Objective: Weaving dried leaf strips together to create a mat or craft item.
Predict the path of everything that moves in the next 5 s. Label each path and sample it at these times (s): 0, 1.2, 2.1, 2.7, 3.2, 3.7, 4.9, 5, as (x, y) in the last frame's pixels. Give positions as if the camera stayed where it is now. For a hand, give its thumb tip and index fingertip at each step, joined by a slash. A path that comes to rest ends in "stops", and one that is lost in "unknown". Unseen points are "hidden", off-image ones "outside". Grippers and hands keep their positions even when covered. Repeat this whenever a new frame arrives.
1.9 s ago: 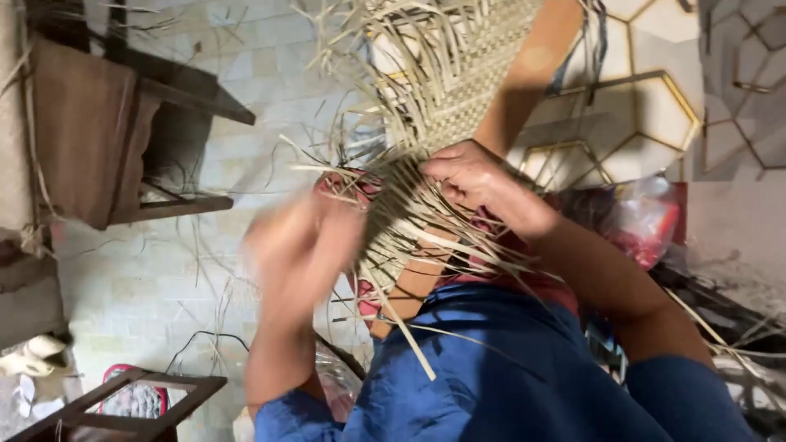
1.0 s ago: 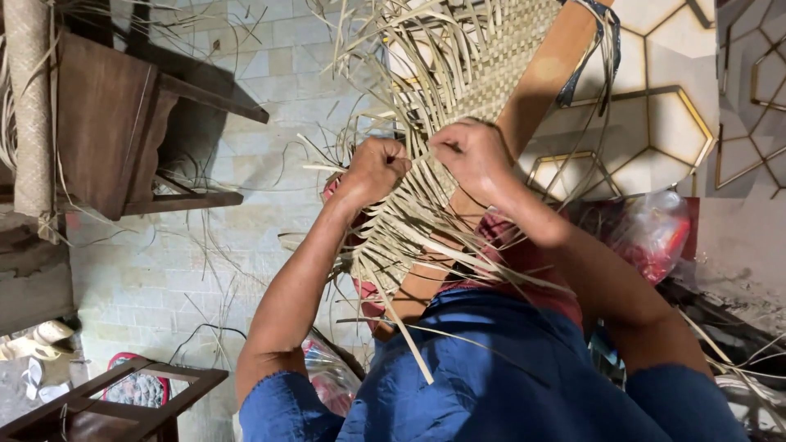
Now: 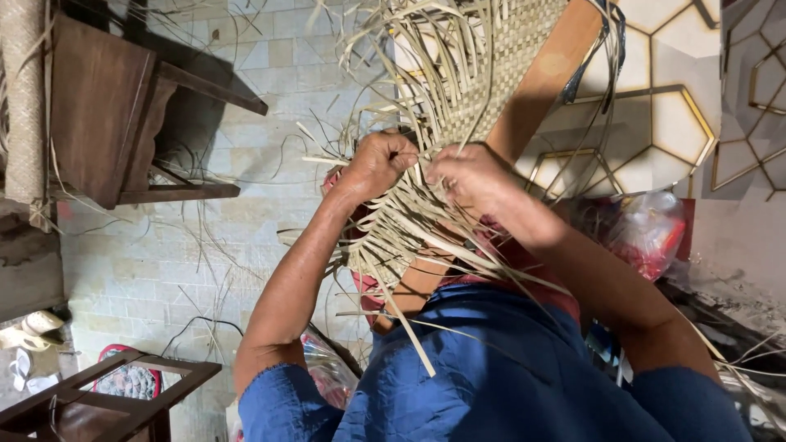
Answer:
left hand: (421, 159)/(420, 159) (420, 153)/(418, 159) (422, 151)/(408, 163) (429, 150)/(412, 162) (430, 153)/(421, 159) (430, 148)/(424, 157) (370, 54)/(379, 71) (392, 71)/(393, 94)
right hand: (428, 175)/(428, 169) (436, 166)/(439, 164) (426, 133)/(431, 127) (440, 155)/(462, 162) (442, 125)/(452, 131) (441, 136)/(447, 137) (498, 261)/(490, 209) (478, 238)/(480, 231)

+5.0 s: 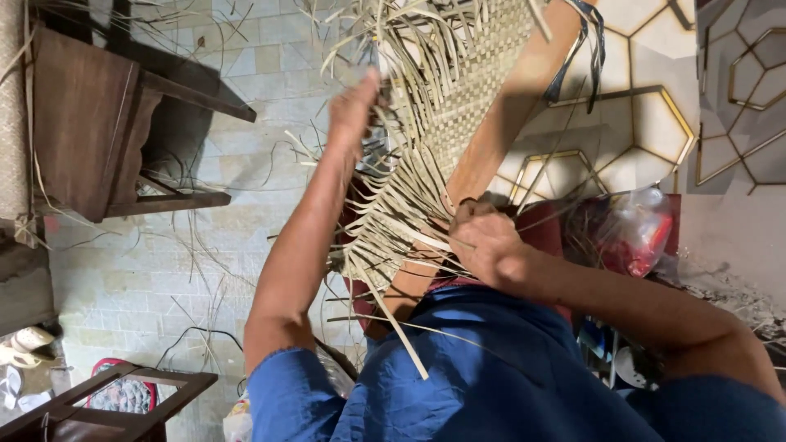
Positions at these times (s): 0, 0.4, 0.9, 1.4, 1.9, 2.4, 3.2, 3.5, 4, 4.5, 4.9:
left hand: (377, 75)/(380, 98) (426, 151)/(409, 135) (417, 145)/(386, 125) (429, 218)/(418, 227) (409, 151)/(397, 153) (398, 155)/(401, 156) (403, 159)/(409, 161) (411, 156)/(409, 157) (411, 160)/(400, 162) (409, 152)/(397, 165) (413, 149)/(402, 161)
right hand: (469, 239)/(471, 232) (450, 168)/(435, 165) (415, 167)/(422, 165) (434, 148)/(430, 147) (432, 162)/(431, 161) (427, 143)/(423, 134) (411, 143)/(422, 148) (421, 167)/(417, 162) (422, 127)/(406, 114) (417, 185)/(429, 181) (427, 165)/(431, 164)

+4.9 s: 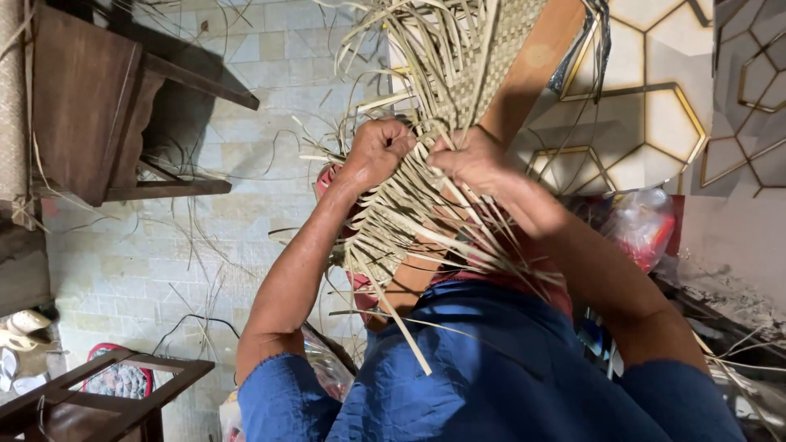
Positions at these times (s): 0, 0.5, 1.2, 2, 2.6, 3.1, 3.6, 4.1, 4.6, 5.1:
left hand: (415, 141)/(403, 153) (413, 149)/(394, 153) (420, 140)/(405, 152) (421, 144)/(421, 145) (427, 138)/(414, 149) (370, 47)/(385, 57) (434, 140)/(418, 136) (426, 143)/(405, 128) (429, 142)/(398, 114) (363, 96)/(353, 101)
right hand: (429, 158)/(432, 157) (424, 116)/(411, 109) (435, 148)/(442, 152) (431, 130)/(437, 123) (440, 167)/(442, 164) (508, 260)/(491, 191) (472, 232)/(477, 234) (432, 138)/(415, 126) (429, 142)/(422, 123) (395, 164)/(398, 157)

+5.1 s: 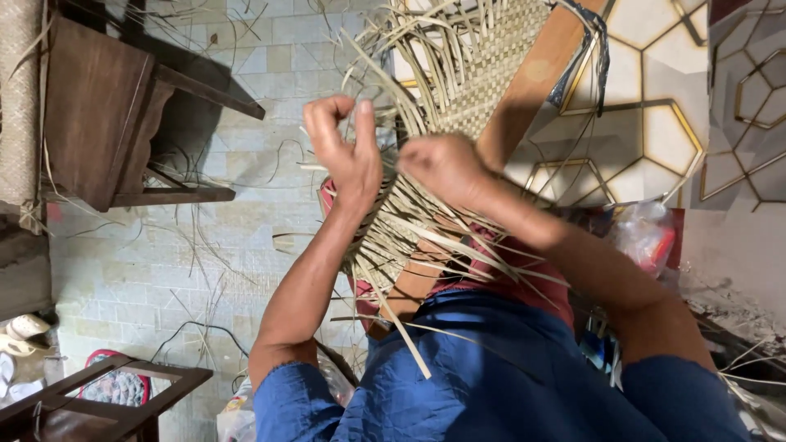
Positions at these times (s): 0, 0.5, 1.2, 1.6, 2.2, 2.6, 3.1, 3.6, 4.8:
left hand: (370, 104)/(360, 109) (414, 125)/(397, 129) (402, 153)/(409, 156) (408, 149)/(413, 153) (409, 150)/(402, 151) (410, 154)/(406, 162) (410, 137)/(401, 155) (415, 139)/(407, 150) (420, 137)/(404, 151)
right hand: (399, 171)/(402, 164) (469, 111)/(470, 96) (416, 127)/(413, 131) (427, 184)/(422, 182) (424, 133)/(410, 125) (416, 126)/(412, 128) (414, 157)/(417, 153) (424, 155)/(434, 156) (437, 147)/(443, 153)

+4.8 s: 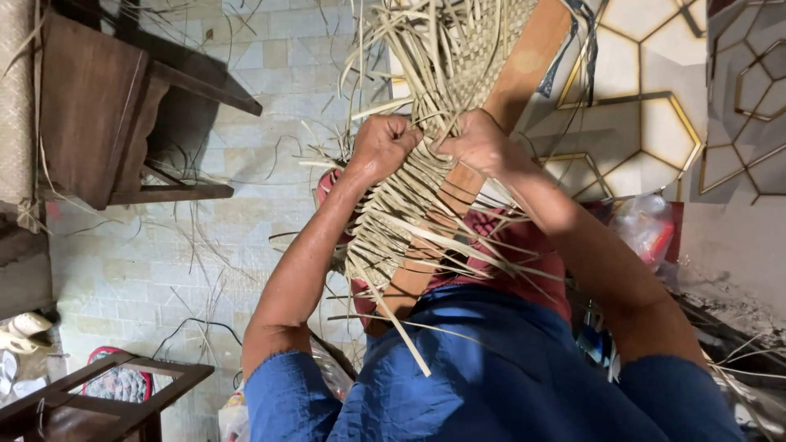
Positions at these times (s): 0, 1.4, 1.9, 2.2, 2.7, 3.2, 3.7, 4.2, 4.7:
left hand: (419, 137)/(403, 151) (430, 135)/(414, 144) (424, 122)/(424, 125) (364, 24)/(367, 30) (379, 75)/(398, 117) (411, 97)/(416, 118) (426, 140)/(395, 121) (449, 201)/(437, 210) (411, 133)/(406, 147)
right hand: (435, 146)/(441, 153) (427, 167)/(432, 155) (438, 183)/(435, 163) (474, 214)/(458, 177) (449, 185)/(456, 189) (439, 139)/(428, 117) (430, 143)/(430, 130) (405, 139)/(395, 139) (457, 115)/(451, 104)

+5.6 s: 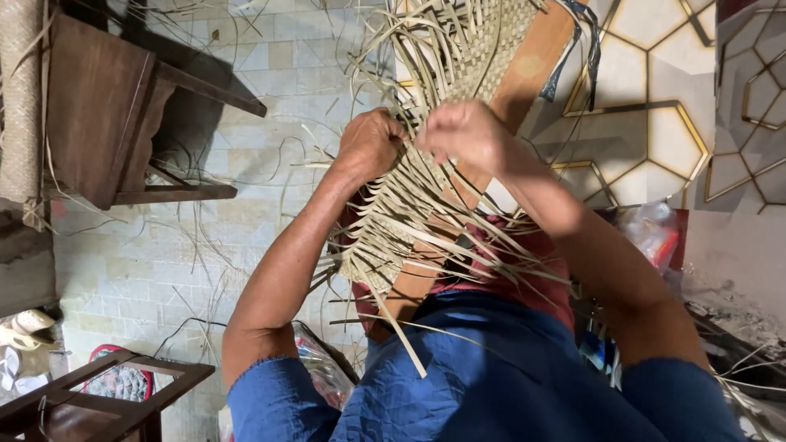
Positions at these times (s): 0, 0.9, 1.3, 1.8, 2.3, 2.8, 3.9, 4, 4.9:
left hand: (401, 146)/(410, 148) (414, 147)/(406, 147) (412, 145)/(404, 152) (417, 137)/(406, 149) (416, 142)/(407, 146) (417, 137)/(407, 150) (425, 136)/(406, 143) (424, 137)/(417, 143) (431, 131)/(424, 140)
right hand: (415, 138)/(419, 144) (427, 118)/(415, 107) (414, 121)/(415, 121) (430, 147)/(435, 154) (430, 124)/(422, 118) (427, 114)/(431, 120) (437, 106)/(442, 110) (434, 114)/(438, 110) (475, 119)/(517, 74)

